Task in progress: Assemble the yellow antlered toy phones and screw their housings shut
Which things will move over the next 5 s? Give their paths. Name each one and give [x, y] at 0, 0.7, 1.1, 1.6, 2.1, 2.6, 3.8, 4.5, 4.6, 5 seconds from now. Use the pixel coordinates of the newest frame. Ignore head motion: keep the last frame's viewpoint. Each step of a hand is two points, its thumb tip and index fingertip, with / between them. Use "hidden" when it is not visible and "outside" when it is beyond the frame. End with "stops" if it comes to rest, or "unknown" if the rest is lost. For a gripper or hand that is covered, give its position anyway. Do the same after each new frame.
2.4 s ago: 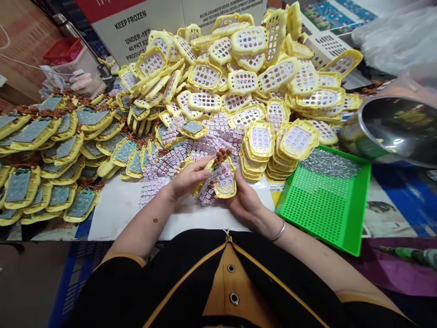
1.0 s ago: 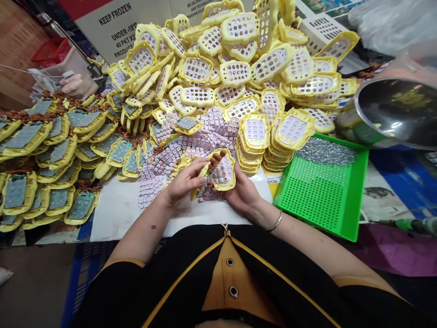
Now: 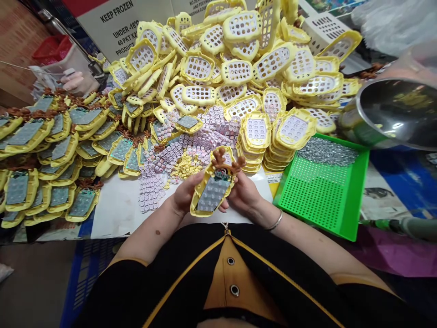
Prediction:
yellow antlered toy phone housing: [212, 190] [169, 180] [206, 181] [205, 181] [187, 188] [199, 189] [185, 180] [190, 186] stops
yellow keypad front shell: [224, 161] [229, 163] [226, 170] [224, 169] [220, 161] [217, 163] [217, 178] stops
left hand: [201, 173]/[229, 182] [150, 162]/[185, 150] [205, 171]/[222, 169] [206, 173]/[220, 165] [176, 177]/[198, 181] [195, 177]/[216, 176] [164, 160]/[194, 153] [171, 163]/[202, 155] stops
right hand: [233, 162]/[223, 177] [241, 156]/[226, 157] [236, 162]/[220, 163] [232, 162]/[220, 160] [230, 153]/[216, 155] [225, 155]/[209, 173] [222, 169]/[216, 172] [215, 172]/[212, 175] stops

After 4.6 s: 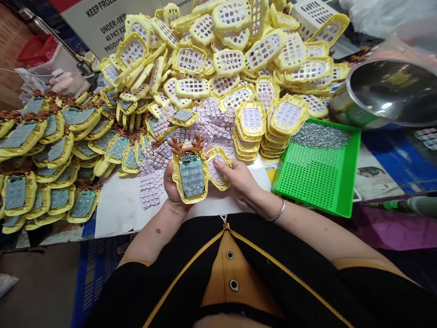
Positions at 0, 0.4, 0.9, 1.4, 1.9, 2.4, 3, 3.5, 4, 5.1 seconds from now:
yellow antlered toy phone housing: [191, 176] [191, 173] [185, 169] [188, 168] [211, 169] [215, 162] [220, 164] [222, 173] [226, 173] [226, 170]
yellow keypad front shell: [219, 169] [218, 170] [219, 181] [229, 179] [220, 165] [221, 163] [227, 166] stops
left hand: [171, 154]/[198, 144] [173, 155]/[199, 146] [161, 151]/[189, 140] [167, 149]/[195, 142] [209, 157]/[207, 156] [227, 162]/[214, 149] [228, 164]/[220, 150] [223, 169]/[216, 157] [237, 179]/[232, 167] [230, 174]/[236, 161]
right hand: [212, 161]/[211, 165] [214, 160]/[210, 165] [233, 170]/[208, 170] [248, 178]/[215, 178] [217, 182]/[207, 163] [216, 184]/[206, 161] [221, 188]/[207, 175] [223, 183]/[219, 180] [240, 175]/[230, 171] [235, 167]/[239, 161]

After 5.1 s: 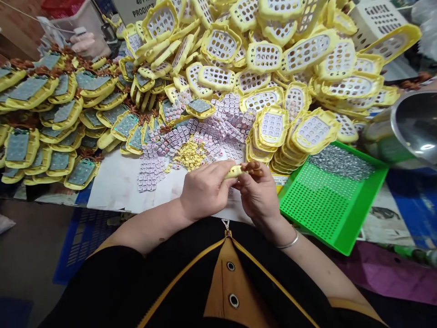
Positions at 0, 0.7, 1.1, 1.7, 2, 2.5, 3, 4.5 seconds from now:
yellow antlered toy phone housing: [231, 173] [238, 169] [238, 179] [196, 177] [202, 188] [199, 213] [215, 200] [208, 215]
left hand: [234, 179]/[244, 166] [232, 176]/[231, 161] [226, 188]/[225, 172] [176, 165]/[196, 160] [187, 180]/[208, 183] [200, 222]/[217, 190] [195, 203]/[224, 183] [195, 188]/[209, 197]
right hand: [241, 172]/[247, 166] [256, 168]/[259, 164] [262, 176]/[272, 168] [195, 209]/[205, 197] [203, 214]/[213, 208] [203, 240]/[211, 213] [223, 205]/[210, 197] [214, 233]/[213, 212]

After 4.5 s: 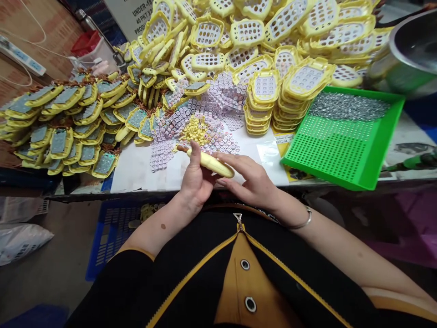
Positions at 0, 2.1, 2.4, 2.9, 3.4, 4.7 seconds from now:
yellow antlered toy phone housing: [210, 163] [263, 158] [303, 140] [307, 136] stops
grey corded electric screwdriver: [425, 159] hidden outside outside outside outside
left hand: [194, 136]/[210, 152] [275, 149]/[276, 145] [324, 136]/[320, 131] [334, 127]/[323, 129] [333, 126]/[323, 129] [337, 129]/[328, 125]

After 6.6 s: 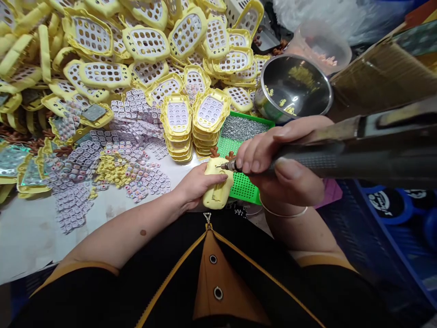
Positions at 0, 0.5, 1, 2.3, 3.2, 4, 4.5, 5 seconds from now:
yellow antlered toy phone housing: [218, 183] [218, 184] [218, 184] [211, 171] stops
grey corded electric screwdriver: [345, 153] [346, 147] [355, 165] [342, 141] [361, 206] [362, 187] [339, 137] [358, 173]
left hand: [232, 177]/[230, 167] [233, 179]/[230, 171] [231, 178]/[230, 170] [218, 166]/[212, 150] [220, 164]/[210, 150] [217, 165]/[206, 149] [215, 164]/[206, 150] [215, 165]/[205, 154]
right hand: [276, 171]/[277, 143] [243, 171]/[250, 154] [311, 181]/[315, 158] [259, 154]/[264, 140] [290, 215]/[298, 193] [307, 192]/[312, 170] [262, 149]/[265, 135] [297, 173]/[300, 158]

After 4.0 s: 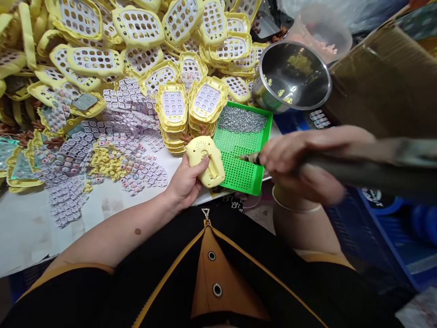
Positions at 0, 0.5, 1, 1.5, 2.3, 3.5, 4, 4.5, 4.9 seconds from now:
yellow antlered toy phone housing: [206, 161] [205, 160] [205, 161] [205, 163] [201, 166] [156, 211] [168, 197] [160, 202] [171, 207]
grey corded electric screwdriver: [358, 164] [336, 121] [356, 152] hidden hidden hidden [378, 192] [354, 192] [365, 208]
left hand: [213, 155]/[202, 141] [211, 155]/[202, 141] [211, 155]/[201, 145] [211, 157]/[200, 144] [208, 161]/[198, 150] [157, 204]/[158, 191] [169, 197]/[169, 172] [163, 201]/[164, 180] [174, 205]/[179, 189]
right hand: [302, 174]/[308, 151] [258, 136]/[261, 123] [292, 156]/[296, 140] [251, 228]/[257, 215] [272, 269]/[281, 253] unknown

